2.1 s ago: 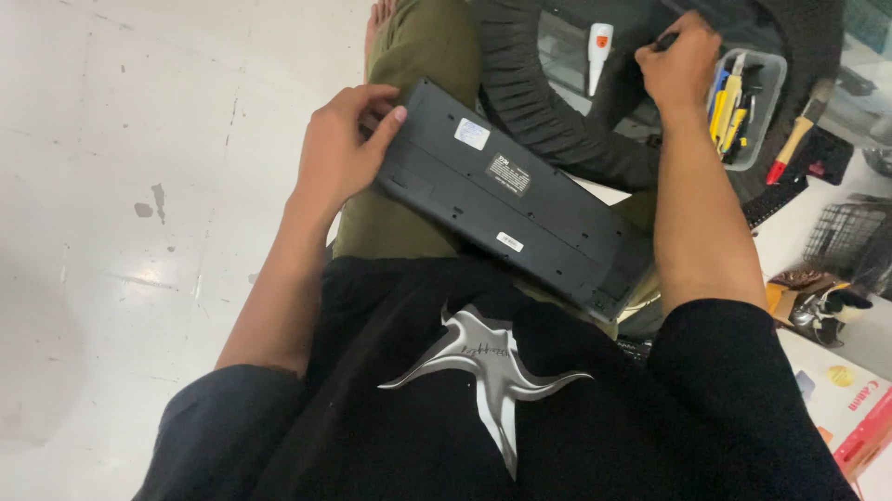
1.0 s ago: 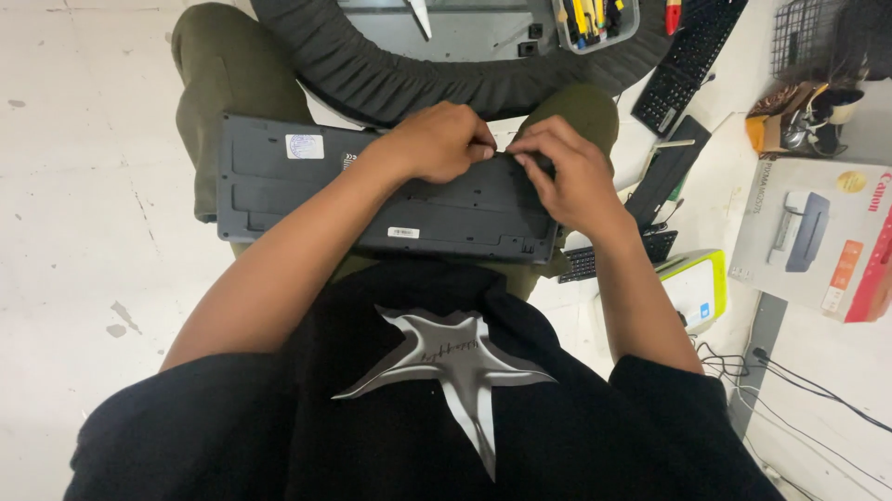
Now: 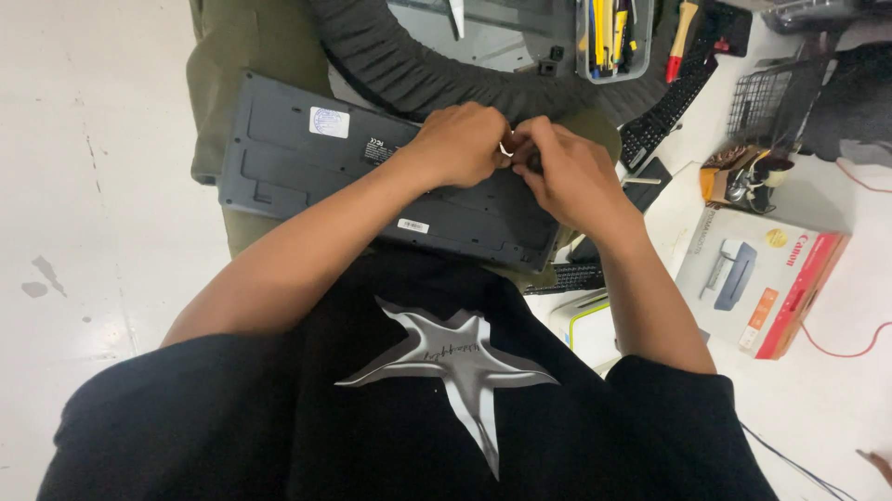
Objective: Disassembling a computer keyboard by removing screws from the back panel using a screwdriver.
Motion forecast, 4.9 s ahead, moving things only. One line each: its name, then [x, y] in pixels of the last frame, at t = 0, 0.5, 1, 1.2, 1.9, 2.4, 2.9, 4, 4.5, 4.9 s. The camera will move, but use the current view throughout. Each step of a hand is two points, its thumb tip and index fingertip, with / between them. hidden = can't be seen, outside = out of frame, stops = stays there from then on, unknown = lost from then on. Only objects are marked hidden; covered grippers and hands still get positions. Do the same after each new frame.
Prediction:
black screwdriver: [535, 161] [529, 168] [538, 167] [594, 151] [573, 160] [563, 162] [555, 167] [561, 163] stops
left hand: [502, 157]/[494, 155] [507, 152]/[493, 158] [507, 154]/[500, 155] [501, 159]/[502, 159] [503, 158]/[504, 153] [503, 157]/[505, 152] [500, 160]/[501, 136] stops
right hand: [520, 173]/[518, 140] [524, 168]/[521, 149] [522, 168]/[529, 148] [570, 158]/[581, 128] [572, 156]/[601, 124] [556, 158]/[587, 130] [567, 171]/[569, 140] [555, 167]/[582, 157] stops

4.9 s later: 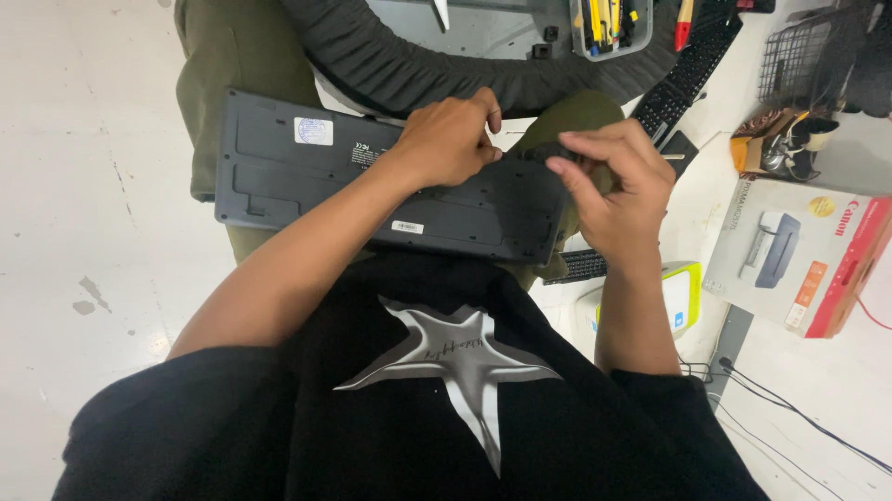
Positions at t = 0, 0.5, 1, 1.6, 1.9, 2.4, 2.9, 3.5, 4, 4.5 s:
black screwdriver: [549, 152] [548, 154] [594, 141] [584, 15] outside outside [644, 11] [616, 203] [598, 206] [573, 238]
left hand: [493, 152]/[491, 132] [492, 151]/[494, 132] [488, 170]/[489, 147] [502, 157]/[487, 156] [499, 160]/[479, 153] [501, 160]/[478, 151] [492, 157]/[487, 148] [550, 189]/[549, 162] [547, 181]/[545, 166] [528, 222]/[541, 170]
right hand: [547, 156]/[564, 142] [551, 157]/[565, 144] [633, 124]/[650, 124] outside outside outside outside [578, 187]/[597, 180] [571, 186]/[576, 182] [549, 221]/[551, 215]

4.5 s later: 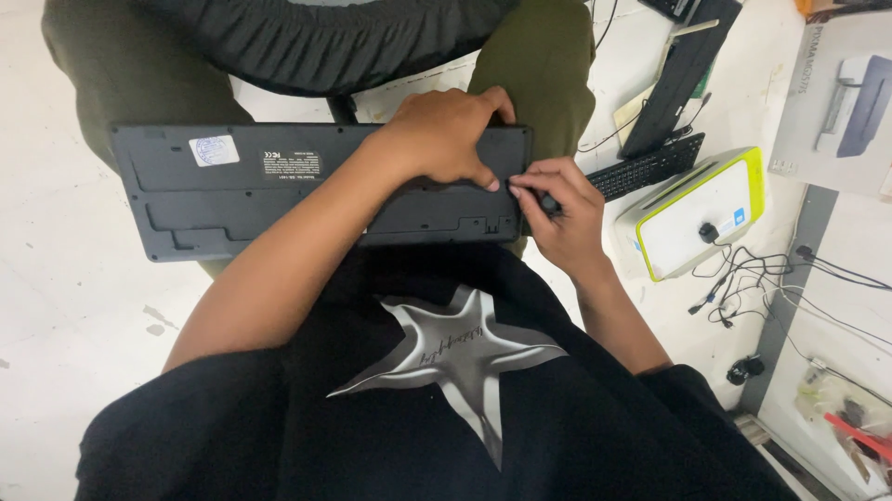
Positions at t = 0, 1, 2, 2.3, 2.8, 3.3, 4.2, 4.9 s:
black screwdriver: [546, 199] [544, 208] [532, 200] [530, 199] [539, 193] [578, 199] [557, 201] [549, 209]
right hand: [515, 185]/[515, 179] [513, 190]/[513, 184] [510, 188]/[512, 184] [514, 186]/[517, 182] [512, 196]/[517, 175] [586, 214]/[611, 197] [568, 212]/[589, 198] [553, 216]/[566, 192]

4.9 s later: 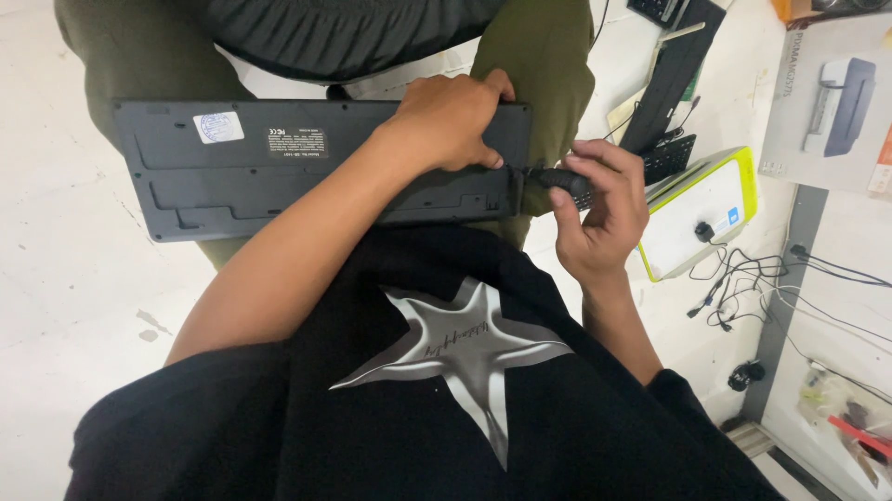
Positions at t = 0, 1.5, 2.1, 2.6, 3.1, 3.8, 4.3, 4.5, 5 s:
right hand: [559, 185]/[571, 161] [555, 193]/[560, 177] [565, 191]/[561, 179] [564, 184]/[561, 169] [569, 181]/[564, 167] [557, 178]/[570, 159] [554, 183]/[564, 161] stops

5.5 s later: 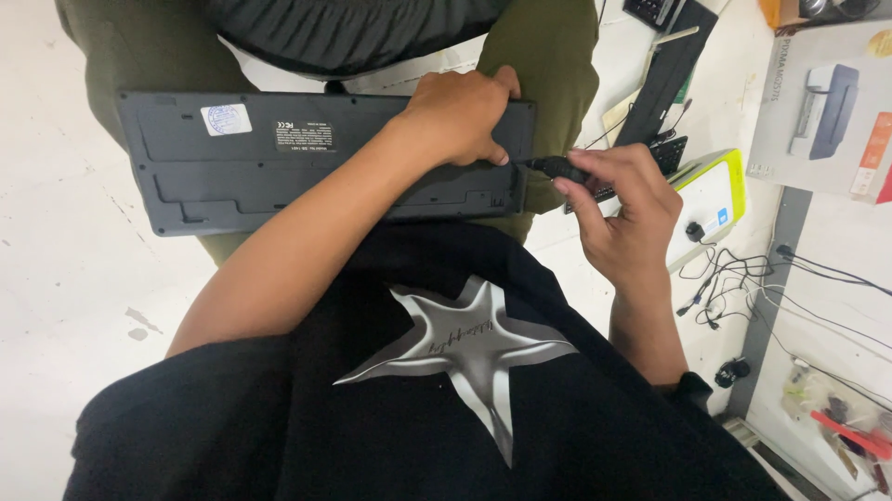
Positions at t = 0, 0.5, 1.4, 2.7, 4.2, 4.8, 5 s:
black screwdriver: [555, 167] [554, 167] [555, 168] [506, 111] [468, 106] [467, 109] [481, 110]
left hand: [502, 162]/[505, 94] [503, 161]/[505, 96] [504, 162]/[505, 96] [437, 110]/[437, 97] [443, 111]/[441, 105] stops
right hand: [554, 178]/[571, 158] [557, 176]/[566, 156] [555, 177]/[566, 152] [514, 117]/[536, 80] [476, 109]/[477, 90] [479, 118]/[475, 90] [463, 121]/[505, 101]

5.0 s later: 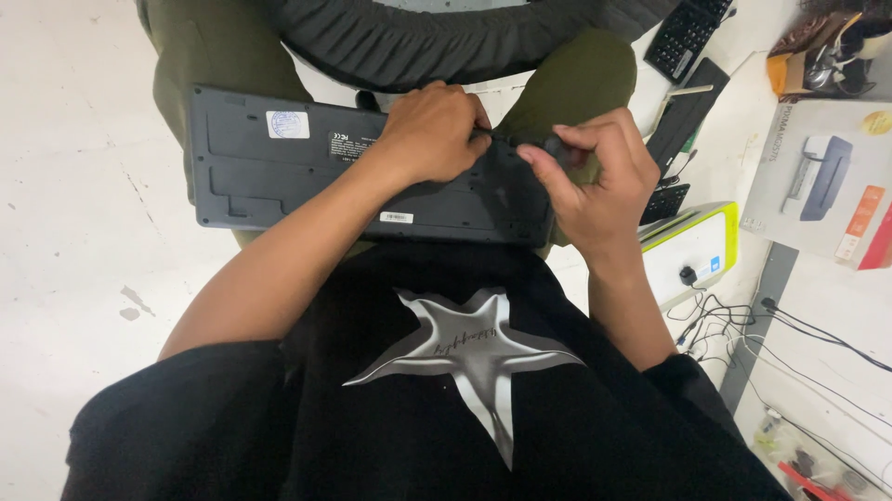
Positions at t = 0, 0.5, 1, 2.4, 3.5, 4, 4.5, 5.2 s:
dark gray keyboard with white stickers: [374, 168] [373, 168] [375, 170] [375, 180] [381, 190] [378, 181] stops
black screwdriver: [537, 143] [537, 138] [541, 134] outside outside outside outside outside
left hand: [487, 138]/[483, 130] [488, 138]/[484, 130] [486, 139]/[482, 131] [492, 143]/[474, 132] [492, 157]/[478, 137] outside [430, 18]/outside [385, 83]/[364, 42]
right hand: [519, 151]/[560, 138] [545, 139]/[573, 135] [550, 126]/[582, 123] outside outside outside outside outside

